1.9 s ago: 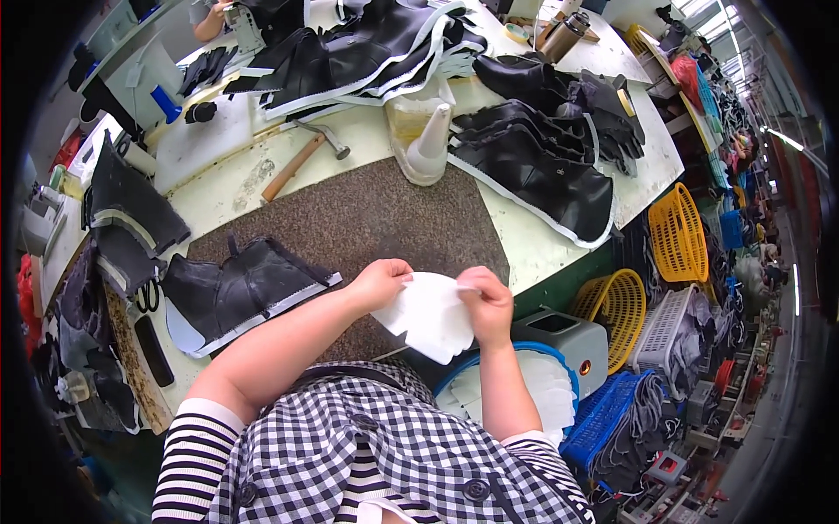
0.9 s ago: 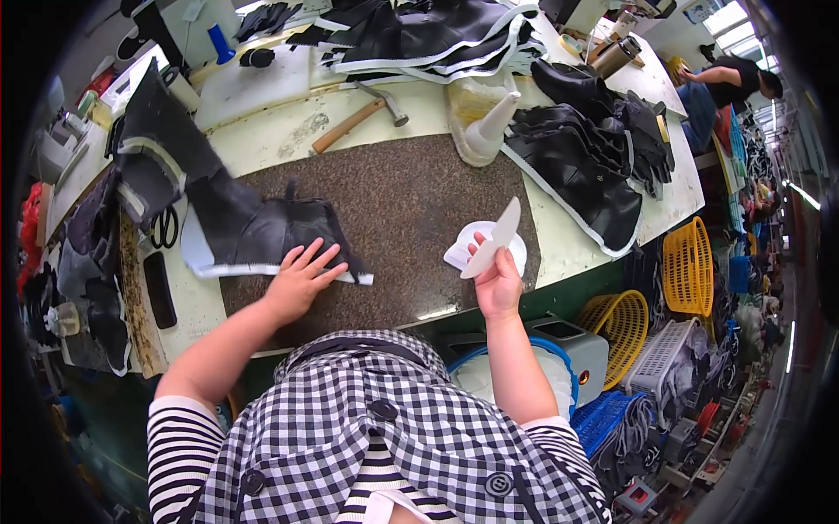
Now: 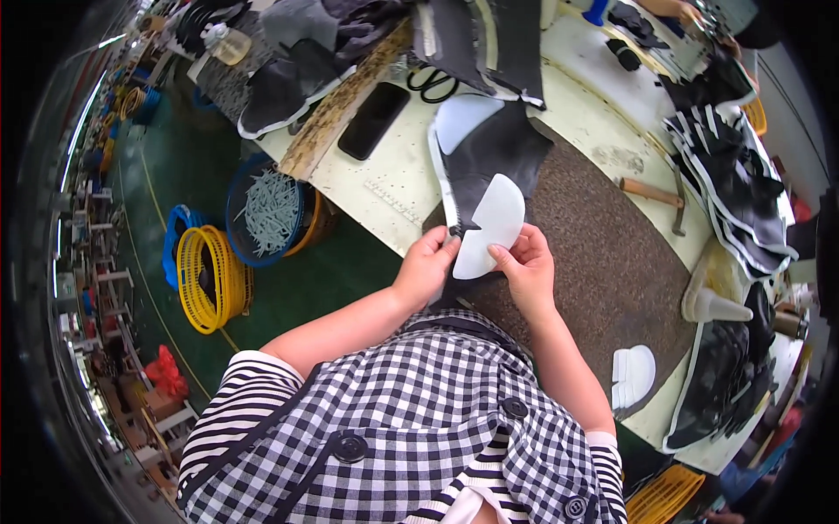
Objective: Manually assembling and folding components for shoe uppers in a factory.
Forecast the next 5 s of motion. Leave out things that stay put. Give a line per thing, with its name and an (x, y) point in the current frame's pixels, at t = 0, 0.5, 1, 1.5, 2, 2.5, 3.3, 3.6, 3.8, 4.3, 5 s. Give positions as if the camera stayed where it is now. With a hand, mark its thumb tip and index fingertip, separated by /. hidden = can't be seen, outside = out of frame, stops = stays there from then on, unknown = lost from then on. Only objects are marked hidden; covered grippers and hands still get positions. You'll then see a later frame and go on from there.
black leather shoe upper with white edge: (485, 177) (471, 170) (499, 180) (572, 223) (563, 200) (488, 209) (444, 214) (460, 190) (478, 195) (474, 196) (493, 186)
white notched heel stiffener: (492, 227) (482, 226) (473, 225) (515, 245) (510, 228) (498, 272) (457, 276) (484, 249) (489, 257) (487, 268) (485, 248)
left hand: (458, 238)/(468, 238) (457, 239)/(474, 238) (453, 246)/(454, 239) (500, 252)/(508, 230) (486, 293)/(495, 265) (484, 281)/(485, 267) (450, 254)/(462, 256) (468, 205)/(484, 228) (483, 228)/(495, 242) (487, 270)/(493, 270) (478, 246)/(479, 243)

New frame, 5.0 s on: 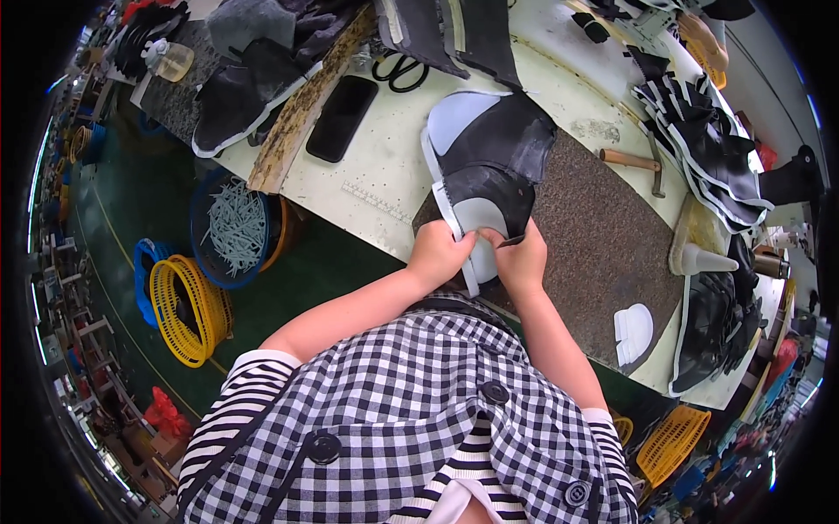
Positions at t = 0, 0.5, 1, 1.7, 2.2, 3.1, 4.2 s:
black leather shoe upper with white edge: (492, 177) (487, 177) (506, 180) (513, 183) (475, 260) (433, 252) (428, 294)
left hand: (474, 235)/(472, 231) (479, 232)/(482, 223) (488, 183)/(488, 172) (430, 266)/(459, 245) (436, 215)/(444, 198) (427, 211)/(425, 182) (400, 221)/(410, 187)
right hand: (486, 233)/(506, 215) (489, 239)/(500, 222) (500, 242)/(506, 250) (512, 240)/(522, 206) (570, 241)/(550, 213) (470, 231)/(473, 204) (415, 229)/(416, 211)

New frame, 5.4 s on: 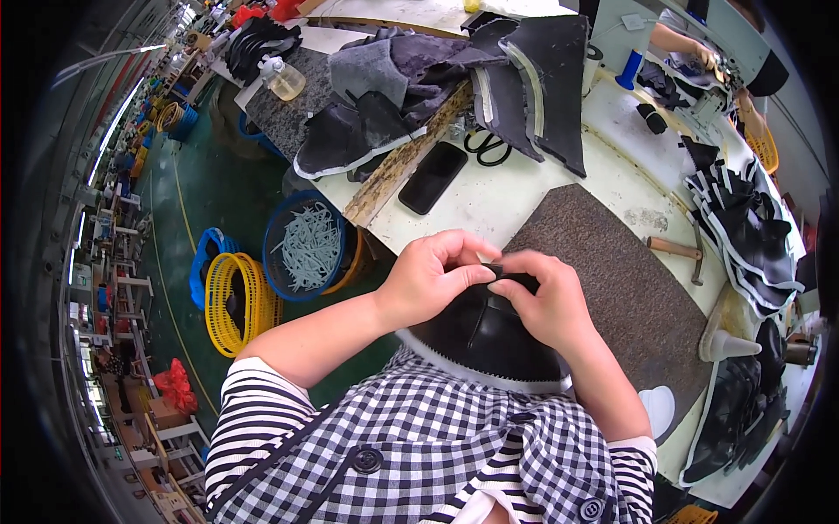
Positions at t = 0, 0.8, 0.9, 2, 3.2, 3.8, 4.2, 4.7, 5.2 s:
black leather shoe upper with white edge: (485, 334) (498, 351) (492, 349) (620, 315) (569, 314) stops
dark grey shoe lining with pale seam: (551, 92) (551, 92) (551, 92) (550, 73) (579, 232) (581, 226) (582, 227) (564, 235) (601, 211)
left hand: (485, 274)/(490, 267) (519, 285)/(506, 274) (523, 285)/(510, 273) (548, 138)/(539, 129) (560, 208)/(562, 200) (569, 209)/(563, 201) (561, 209)/(563, 201) (527, 210)/(528, 203) (518, 216)/(524, 212)
right hand: (498, 286)/(509, 260) (502, 293)/(511, 281) (504, 292)/(512, 280) (645, 363)/(659, 351) (593, 230)/(601, 230) (583, 230)/(595, 236) (596, 230)/(605, 227) (593, 221)/(594, 207) (539, 229)/(549, 209)

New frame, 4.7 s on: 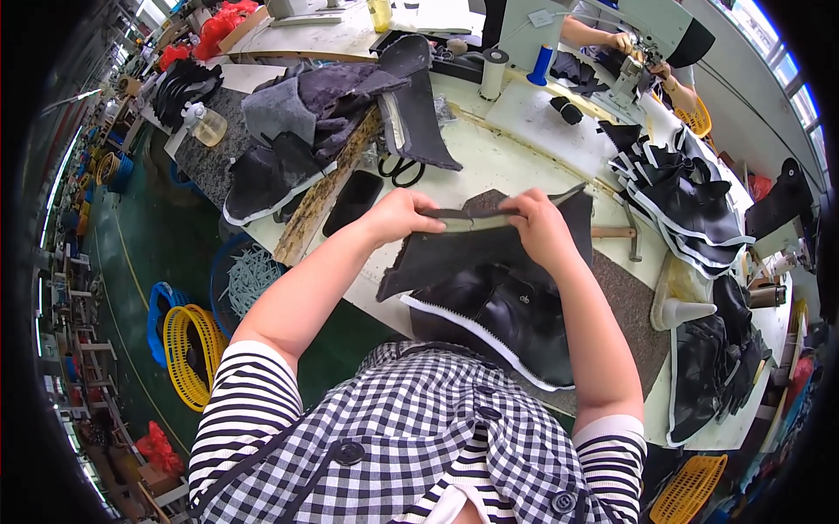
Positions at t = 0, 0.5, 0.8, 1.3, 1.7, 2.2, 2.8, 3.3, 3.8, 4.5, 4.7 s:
black leather shoe upper with white edge: (505, 321) (505, 321) (505, 321) (492, 320) (465, 313) (436, 356) (419, 371) (429, 363) (436, 357) (428, 365) (441, 365)
dark grey shoe lining with pale seam: (478, 246) (512, 217) (470, 252) (462, 203) (480, 234) (483, 262) (458, 273) (465, 267) (484, 260) (497, 269) (487, 263)
left hand: (442, 228)/(442, 219) (435, 234)/(440, 229) (435, 232)/(436, 232) (405, 203)/(407, 203) (447, 226)/(454, 216) (454, 259)/(466, 267) (446, 248)/(457, 282) (461, 301)/(467, 287) (450, 285)/(457, 276) (438, 310)/(442, 292) (447, 318)/(448, 297)
right hand: (509, 225)/(508, 212) (456, 243)/(462, 223) (458, 235)/(470, 225) (498, 290)/(509, 280) (529, 308)/(520, 285) (522, 335)/(533, 313) (504, 321)/(504, 304) (506, 312)/(505, 296) (495, 317)/(505, 270) (474, 323)/(481, 296) (492, 311)/(481, 291)

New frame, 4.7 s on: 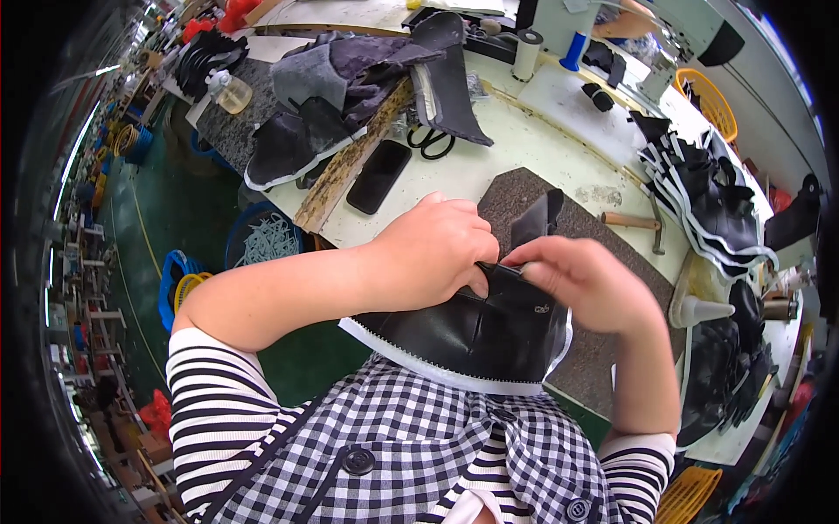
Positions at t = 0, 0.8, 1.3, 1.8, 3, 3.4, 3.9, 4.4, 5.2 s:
black leather shoe upper with white edge: (472, 334) (475, 315) (460, 318) (478, 310) (509, 313) (513, 310) (501, 318) (489, 326) (502, 317)
dark grey shoe lining with pale seam: (531, 225) (521, 236) (528, 229) (534, 230) (570, 222) (553, 208) (566, 211) (547, 218) (581, 211)
left hand: (478, 288)/(481, 265) (465, 271)/(473, 261) (467, 274)/(487, 268) (470, 269)/(473, 247) (504, 270)/(498, 256) (496, 263)/(509, 260) (493, 278)/(504, 257) (489, 311)/(487, 283) (516, 267)/(515, 240)
right hand: (525, 283)/(515, 262) (529, 298)/(505, 254) (526, 288)/(522, 270) (534, 275)/(523, 248) (552, 270)/(554, 247) (549, 263)/(556, 240) (528, 257)/(547, 243) (519, 270)/(534, 251) (563, 254)/(572, 217)

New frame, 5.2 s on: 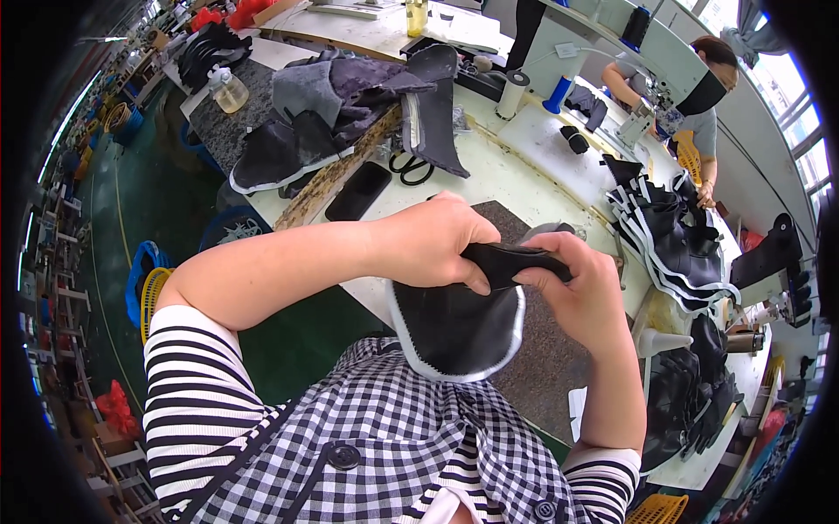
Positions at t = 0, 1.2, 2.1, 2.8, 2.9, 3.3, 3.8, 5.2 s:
black leather shoe upper with white edge: (461, 321) (489, 321) (447, 329) (471, 306) (471, 311) (463, 306) (459, 320) (483, 330)
dark grey shoe lining with pale seam: (540, 240) (502, 240) (503, 252) (498, 229) (494, 229) (493, 233) hidden (509, 266)
left hand: (478, 286)/(479, 262) (471, 265)/(486, 253) (474, 282)/(484, 252) (479, 263)/(495, 247) (477, 262)/(491, 248) (471, 240)/(478, 228) (474, 254)/(480, 248) (479, 290)/(491, 277)
right hand: (521, 277)/(531, 245) (521, 255)/(534, 227) (497, 257)/(510, 246) (512, 268)/(520, 242) (508, 269)/(517, 247) (501, 272)/(511, 249) (499, 263)/(516, 255) (521, 281)/(538, 269)

